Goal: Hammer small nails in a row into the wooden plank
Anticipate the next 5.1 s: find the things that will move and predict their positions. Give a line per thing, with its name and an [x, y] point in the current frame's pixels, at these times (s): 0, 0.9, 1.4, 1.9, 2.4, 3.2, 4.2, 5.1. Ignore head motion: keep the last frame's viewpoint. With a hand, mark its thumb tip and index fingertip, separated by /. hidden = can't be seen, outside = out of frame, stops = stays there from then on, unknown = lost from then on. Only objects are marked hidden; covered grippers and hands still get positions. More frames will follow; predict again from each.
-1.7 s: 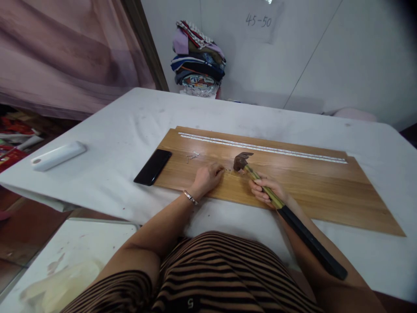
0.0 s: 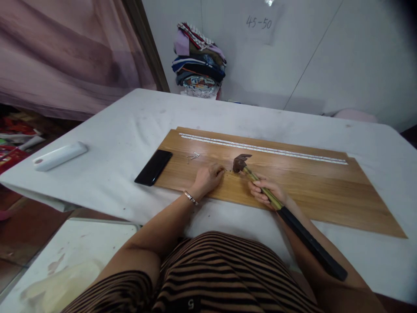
left hand: [222, 171]/[224, 171] [222, 171]/[224, 171] [222, 171]/[224, 171] [222, 171]/[224, 170] [225, 172]/[224, 171] [224, 171]/[224, 171] [224, 169]/[222, 161] [222, 167]/[221, 161]

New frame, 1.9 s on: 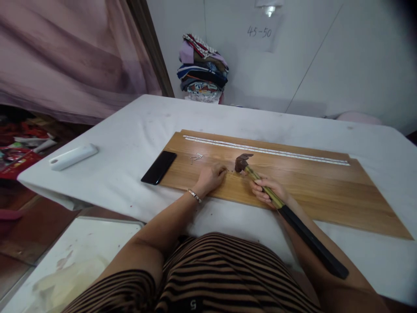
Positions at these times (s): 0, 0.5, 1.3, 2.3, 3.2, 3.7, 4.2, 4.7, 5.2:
claw hammer with yellow and black handle: [282, 208] [281, 207] [281, 208] [276, 211] [281, 214] [276, 214] stops
left hand: [224, 171]/[226, 171] [227, 172]/[226, 172] [226, 172]/[227, 172] [227, 169]/[224, 162] stops

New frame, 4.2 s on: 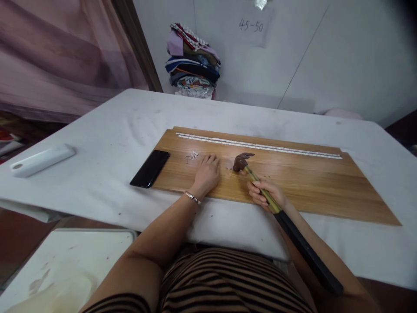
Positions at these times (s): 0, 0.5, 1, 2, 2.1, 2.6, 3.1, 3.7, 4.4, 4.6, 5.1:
left hand: [218, 166]/[222, 165] [218, 166]/[221, 165] [218, 166]/[221, 163] [219, 166]/[221, 164] [220, 167]/[222, 166] [186, 156]/[188, 157] [186, 161]/[185, 165] [190, 167]/[194, 167] [204, 171]/[204, 174] [205, 172]/[205, 174] [209, 173]/[209, 176]

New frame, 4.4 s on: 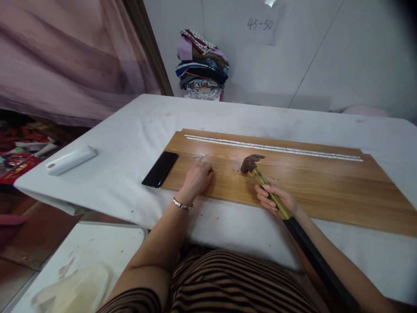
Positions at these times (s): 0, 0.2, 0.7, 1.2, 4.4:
claw hammer with yellow and black handle: [288, 219] [288, 218] [291, 218] [292, 217] [296, 217]
small metal nail: hidden hidden hidden [228, 174] [249, 164]
left hand: [211, 172]/[212, 174] [212, 173]/[213, 175] [216, 174]/[217, 177] [223, 174]/[226, 177] [247, 166]/[246, 165]
right hand: [264, 188]/[255, 179] [263, 187]/[254, 178] [267, 186]/[257, 174] [268, 184]/[261, 175] [273, 183]/[265, 172]

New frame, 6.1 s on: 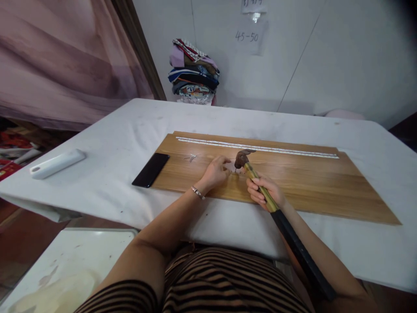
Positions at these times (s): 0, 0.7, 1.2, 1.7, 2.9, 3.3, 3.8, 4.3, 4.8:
left hand: [227, 170]/[231, 163] [233, 187]/[228, 192] stops

